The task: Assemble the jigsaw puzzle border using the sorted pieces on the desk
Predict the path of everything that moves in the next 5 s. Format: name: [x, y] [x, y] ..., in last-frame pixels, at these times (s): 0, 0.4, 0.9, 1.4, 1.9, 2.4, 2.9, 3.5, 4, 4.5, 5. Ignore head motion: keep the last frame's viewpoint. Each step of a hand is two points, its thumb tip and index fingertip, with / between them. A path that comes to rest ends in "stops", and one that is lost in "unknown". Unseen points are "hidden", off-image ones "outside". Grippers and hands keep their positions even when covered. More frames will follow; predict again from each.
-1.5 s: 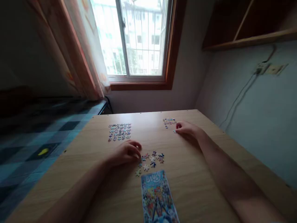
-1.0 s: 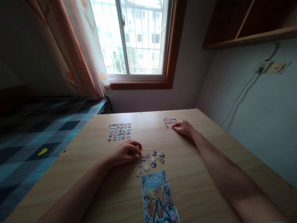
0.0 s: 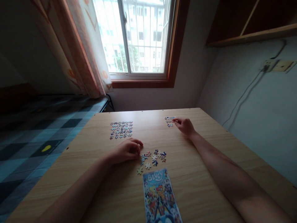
small multicolored jigsaw piece: [144, 155] [144, 155] [141, 150] [141, 148] [146, 141] [180, 126] [178, 126] [174, 125] stops
left hand: [140, 157]/[138, 156] [140, 154]/[137, 153] [141, 149]/[139, 149] [141, 150]/[139, 150] [141, 150]/[141, 149] [141, 150]/[140, 149] [141, 150]/[140, 150] [141, 150]/[140, 149] [141, 150]/[140, 149] [140, 152]/[140, 151] [143, 156]/[144, 156]
right hand: [174, 121]/[172, 121] [168, 122]/[166, 121] [141, 149]/[140, 148] [142, 149]/[142, 149] [148, 141]/[147, 141] [181, 126]/[181, 126] [180, 127]/[178, 126] [176, 125]/[174, 125] [176, 124]/[174, 125] [172, 124]/[170, 124] [151, 155]/[148, 155]

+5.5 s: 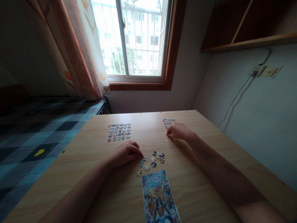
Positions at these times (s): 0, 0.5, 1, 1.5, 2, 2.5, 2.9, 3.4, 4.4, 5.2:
pinkish jigsaw piece: [168, 135] [177, 127] [176, 126] [175, 126] [176, 126] [175, 126] hidden hidden hidden hidden
right hand: [170, 135]/[167, 136] [179, 127]/[177, 127] [177, 126]/[175, 126] [177, 126]/[175, 126] [177, 126]/[175, 126] [177, 125]/[175, 125] [169, 130]/[166, 128] [171, 128]/[168, 127] [170, 128]/[166, 127] [173, 127]/[170, 128]

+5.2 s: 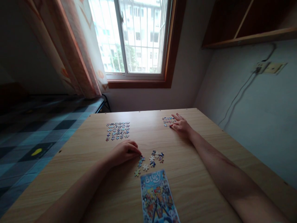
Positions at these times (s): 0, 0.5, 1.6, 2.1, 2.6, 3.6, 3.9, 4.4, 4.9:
blue jigsaw piece: [143, 159] [143, 159] [143, 159] [143, 159] [143, 159] [143, 159] [143, 153] [150, 137] [149, 141]
left hand: [139, 155]/[141, 156] [140, 155]/[141, 156] [140, 155]/[141, 155] [140, 155]/[141, 156] [140, 155]/[141, 155] [135, 152]/[140, 153] [134, 152]/[139, 153] [134, 151]/[139, 152] [141, 150]/[137, 152]
right hand: [173, 126]/[170, 126] [174, 123]/[170, 123] [173, 125]/[171, 125] [177, 122]/[176, 121] [176, 124]/[175, 123] [148, 153]/[146, 155] [146, 154]/[143, 154] [153, 137]/[152, 138] [156, 148]/[152, 143]

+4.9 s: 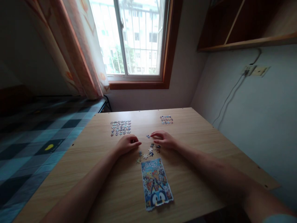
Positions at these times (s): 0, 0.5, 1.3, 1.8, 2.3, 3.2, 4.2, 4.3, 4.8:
dark blue and white jigsaw piece: [158, 147] [159, 147] [179, 126] hidden hidden hidden [176, 123] stops
right hand: [154, 141]/[151, 137] [163, 147]/[159, 148] [180, 127]/[180, 128] [173, 121]/[172, 120] [172, 122]/[172, 121] [170, 123]/[169, 122] [178, 121]/[177, 121] [178, 122]/[177, 122] [176, 122]/[175, 121]

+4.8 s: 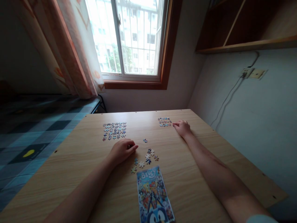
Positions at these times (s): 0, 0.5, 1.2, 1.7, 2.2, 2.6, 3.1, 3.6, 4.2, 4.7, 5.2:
blue jigsaw piece: [145, 141] [145, 141] [145, 141] [145, 141] [145, 141] [156, 135] [163, 129] stops
right hand: [174, 125]/[174, 124] [174, 125]/[173, 124] [176, 123]/[175, 123] [175, 123]/[174, 123] [150, 142]/[144, 141] [157, 136]/[155, 137] [164, 130]/[162, 130] [164, 130]/[162, 130] [165, 129]/[163, 129] [164, 130]/[162, 130] [158, 136]/[156, 137]

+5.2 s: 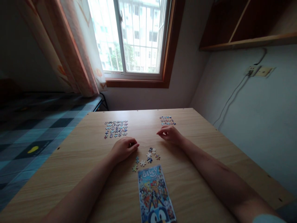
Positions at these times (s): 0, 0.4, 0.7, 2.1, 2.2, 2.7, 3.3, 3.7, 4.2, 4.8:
orange and blue jigsaw piece: [158, 157] [158, 157] [158, 157] [168, 128] stops
navy patterned jigsaw piece: [151, 149] [151, 149] [151, 149] [151, 149] [151, 149] [151, 149] [151, 149] [155, 142] [173, 132] [171, 128]
right hand: [159, 134]/[157, 135] [155, 152]/[158, 150] [158, 157]/[164, 152] [169, 128]/[167, 128] [169, 128]/[167, 128] [169, 128]/[167, 128] [155, 147]/[152, 147] [157, 141]/[157, 143] [174, 132]/[172, 132] [172, 128]/[170, 129]

